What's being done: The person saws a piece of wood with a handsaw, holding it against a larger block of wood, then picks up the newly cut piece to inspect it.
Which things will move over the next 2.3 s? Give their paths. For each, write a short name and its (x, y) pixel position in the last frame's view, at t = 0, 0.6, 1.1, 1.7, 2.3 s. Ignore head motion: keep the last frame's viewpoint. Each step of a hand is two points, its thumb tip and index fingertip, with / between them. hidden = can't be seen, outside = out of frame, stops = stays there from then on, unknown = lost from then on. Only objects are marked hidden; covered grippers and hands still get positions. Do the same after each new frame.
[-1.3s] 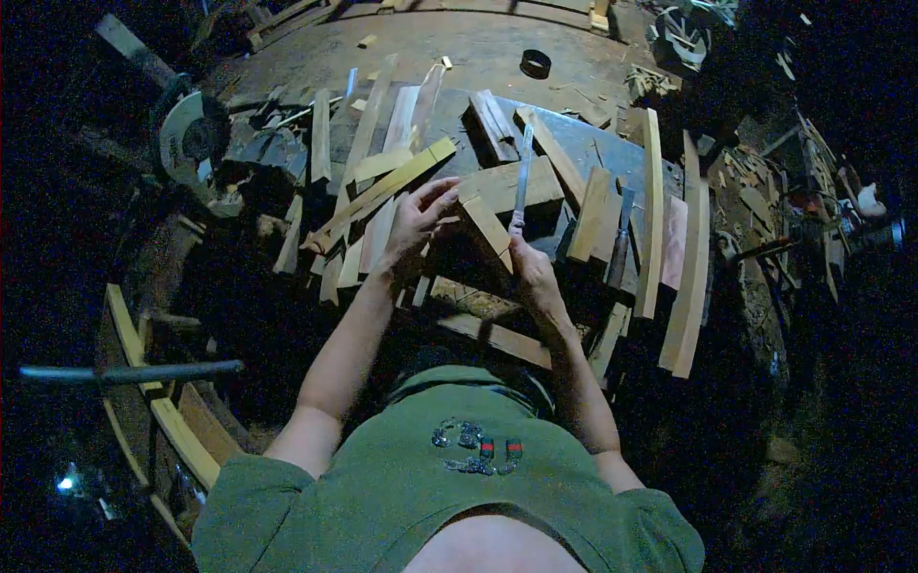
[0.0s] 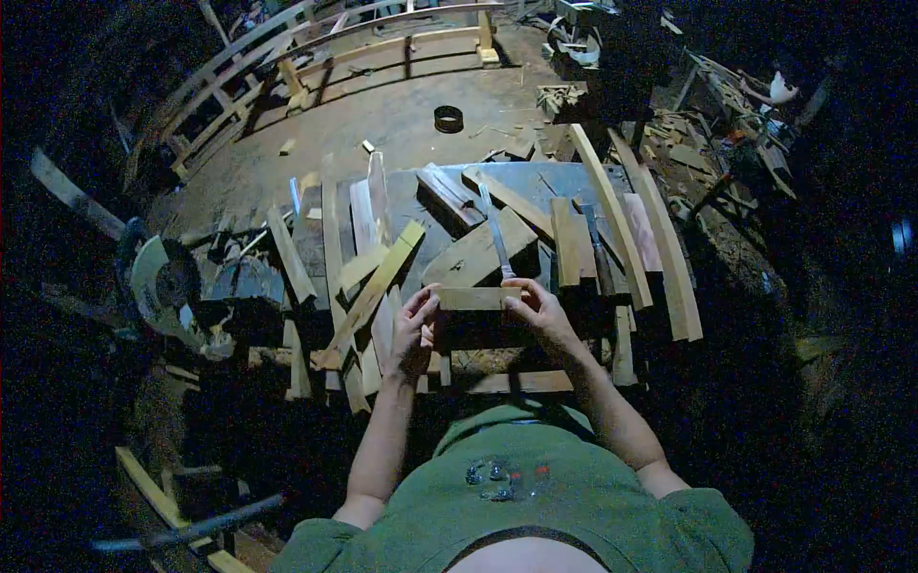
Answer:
small flat wood piece: (478, 298) (454, 296) (475, 294) (476, 309) (520, 304)
left hand: (435, 297)/(439, 289) (426, 282)/(437, 278) (461, 302)/(468, 291) (475, 316)/(465, 292) (491, 302)/(487, 287)
right hand: (508, 300)/(506, 283) (470, 317)/(480, 305) (467, 299)/(474, 284) (518, 293)/(517, 284) (548, 311)/(542, 296)

